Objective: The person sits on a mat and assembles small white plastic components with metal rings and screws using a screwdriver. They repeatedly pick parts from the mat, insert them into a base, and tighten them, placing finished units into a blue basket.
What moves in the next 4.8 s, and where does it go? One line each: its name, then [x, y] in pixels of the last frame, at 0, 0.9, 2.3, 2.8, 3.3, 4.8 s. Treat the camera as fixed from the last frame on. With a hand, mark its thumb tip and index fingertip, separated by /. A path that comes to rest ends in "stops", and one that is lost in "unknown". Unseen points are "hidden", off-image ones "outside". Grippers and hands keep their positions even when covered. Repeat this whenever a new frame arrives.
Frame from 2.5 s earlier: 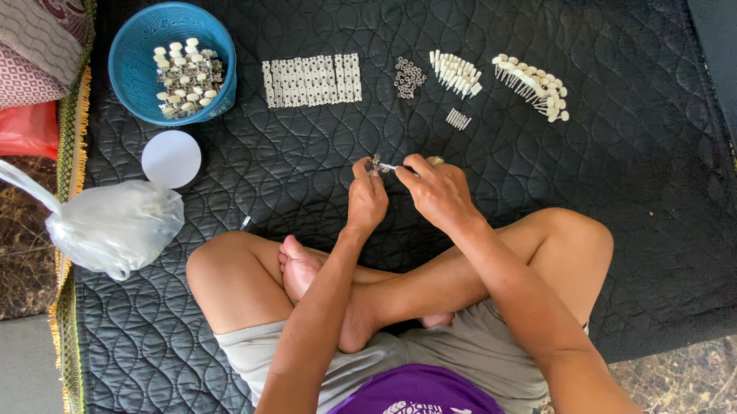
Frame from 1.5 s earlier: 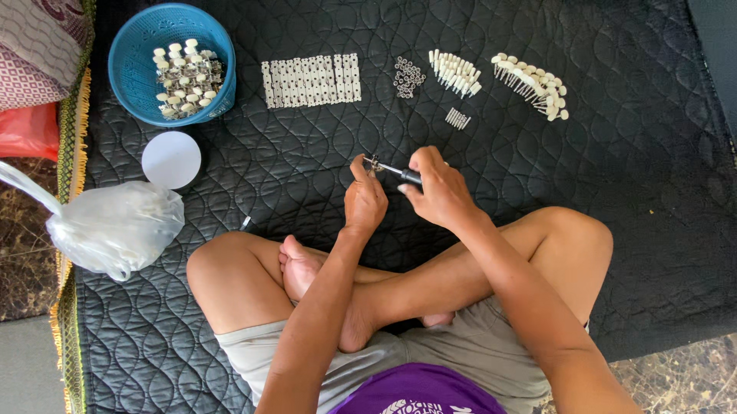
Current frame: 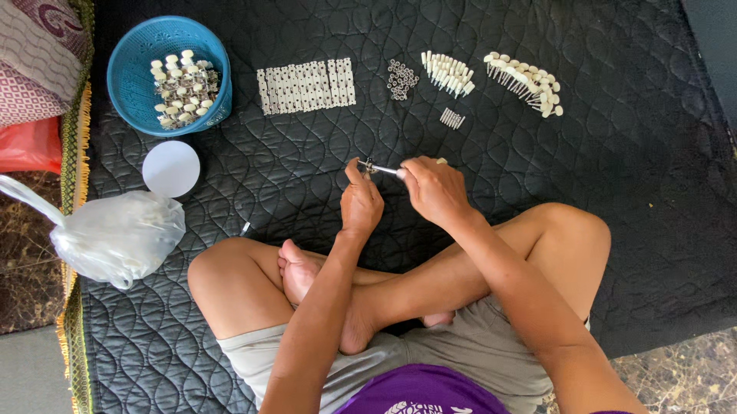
black-handled screwdriver: [400, 173] [401, 171] [422, 153] [421, 172] stops
metal tuner base plate assembly: [367, 169] [366, 167] [354, 164] [370, 173] [385, 173] [386, 169]
tuning peg with white knob: hidden hidden hidden hidden [546, 96] [396, 181]
left hand: [365, 178]/[356, 159] [367, 177]/[357, 159] [354, 172]/[349, 159] [367, 169]/[376, 162] [382, 168]/[391, 164] [387, 180]/[397, 168]
right hand: [402, 175]/[404, 172] [405, 176]/[412, 176] [424, 159]/[423, 156] [531, 91]/[526, 83] [541, 101]/[548, 98] [396, 178]/[386, 171]

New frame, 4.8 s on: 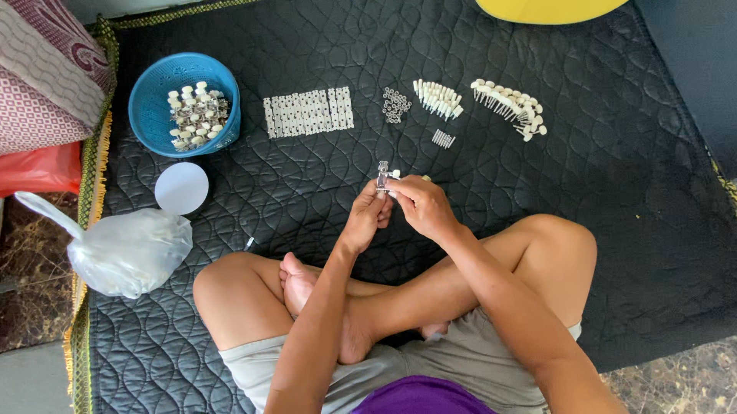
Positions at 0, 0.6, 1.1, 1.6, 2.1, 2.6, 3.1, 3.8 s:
tuning peg with white knob: [391, 193] [384, 198] [379, 197] [377, 199] [383, 194] [393, 184] stops
small metal post: [451, 143] [451, 143] [451, 143] [451, 143] [451, 143] [451, 143] [451, 143] [449, 159]
left hand: [384, 194]/[392, 183] [372, 188]/[382, 186] [369, 193]/[379, 191] [366, 197]/[379, 194] [372, 192]/[385, 189] [391, 198]/[392, 184] [386, 197]/[387, 186] [386, 197]/[387, 182]
right hand: [391, 190]/[381, 184] [387, 194]/[375, 194] [383, 198]/[374, 193] [383, 201]/[381, 199] [392, 193]/[389, 199] [397, 182]/[393, 187] [469, 142]/[465, 132] [450, 163]/[451, 160]

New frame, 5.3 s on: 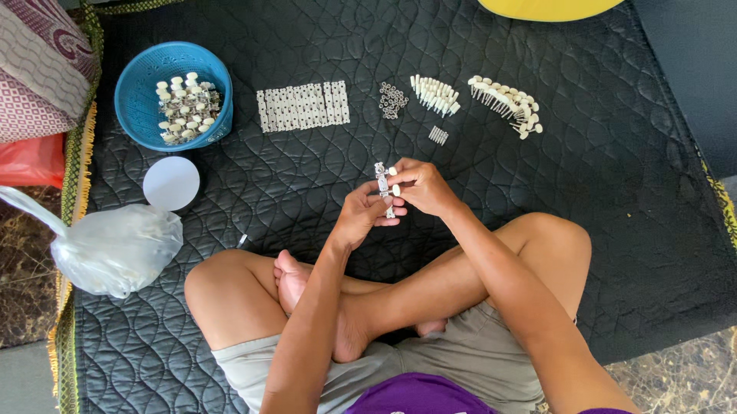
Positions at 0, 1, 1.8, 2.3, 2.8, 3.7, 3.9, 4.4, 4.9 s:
metal tuner base plate assembly: [385, 190] [377, 179] stops
tuning peg with white knob: [394, 190] [385, 179] [381, 179] [385, 179] [381, 181] hidden hidden hidden hidden
small metal gear ring: hidden [398, 121] [396, 124] [380, 173] [374, 177] stops
left hand: [392, 197]/[390, 183] [380, 185]/[373, 174] [375, 185]/[371, 174] [380, 185]/[378, 174] [380, 188]/[378, 176] stops
right hand: [387, 191]/[383, 185] [399, 122]/[399, 117] [399, 126]/[397, 122] [386, 173]/[377, 170] [379, 179]/[374, 175] stops

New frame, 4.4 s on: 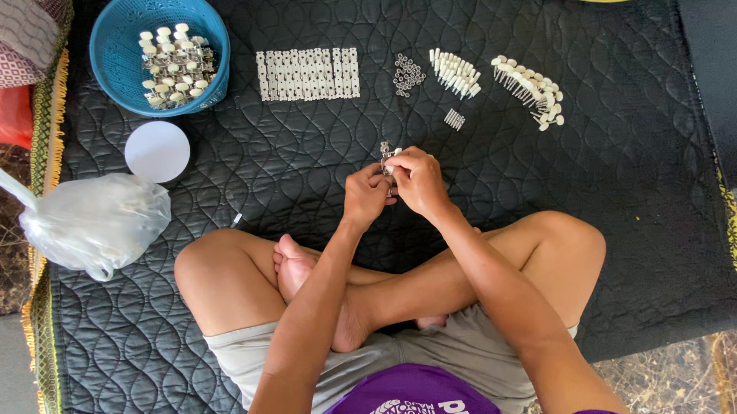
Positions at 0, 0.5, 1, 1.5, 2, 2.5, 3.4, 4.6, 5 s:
right hand: [391, 167]/[385, 166] [391, 165]/[385, 164] [390, 166]/[384, 165] [390, 166]/[385, 165] [390, 166]/[385, 165] [390, 167]/[385, 165] [397, 158]/[390, 157] [411, 172]/[404, 168] [410, 173]/[405, 168]

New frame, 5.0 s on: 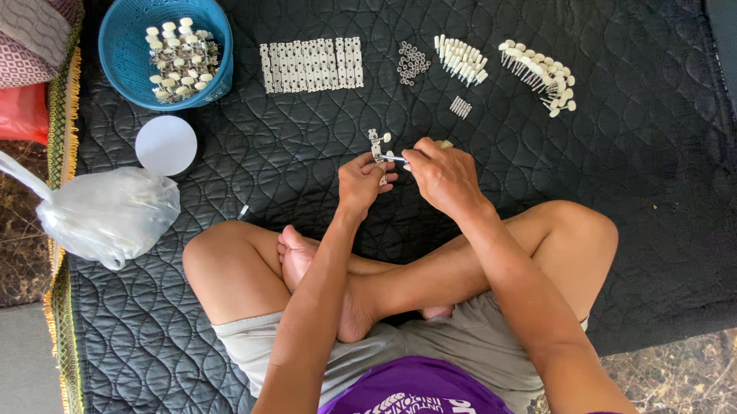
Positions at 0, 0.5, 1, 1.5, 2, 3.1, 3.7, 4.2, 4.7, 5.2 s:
left hand: [382, 165]/[376, 154] [374, 163]/[362, 145] [369, 164]/[357, 142] [365, 163]/[352, 139] [367, 163]/[352, 141] [367, 164]/[356, 139] [368, 165]/[357, 143] stops

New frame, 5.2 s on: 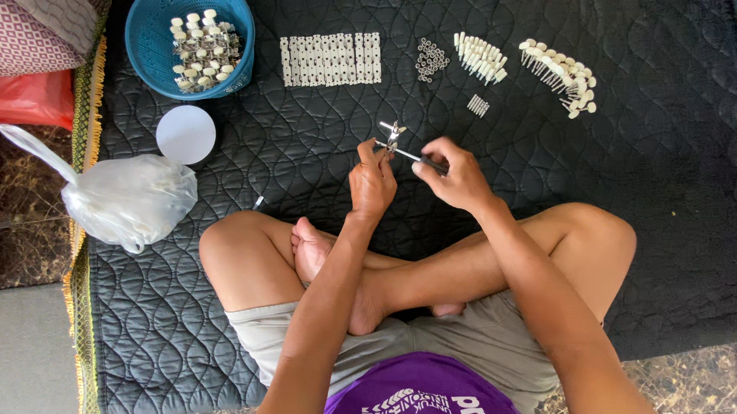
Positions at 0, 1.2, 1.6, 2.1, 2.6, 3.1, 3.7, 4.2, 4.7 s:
right hand: [417, 165]/[424, 154] [421, 165]/[426, 156] [429, 155]/[431, 162] [426, 152]/[431, 171] [414, 172]/[423, 158] [416, 165]/[423, 160] [413, 168]/[414, 165] [415, 168]/[408, 161] [415, 166]/[409, 172]

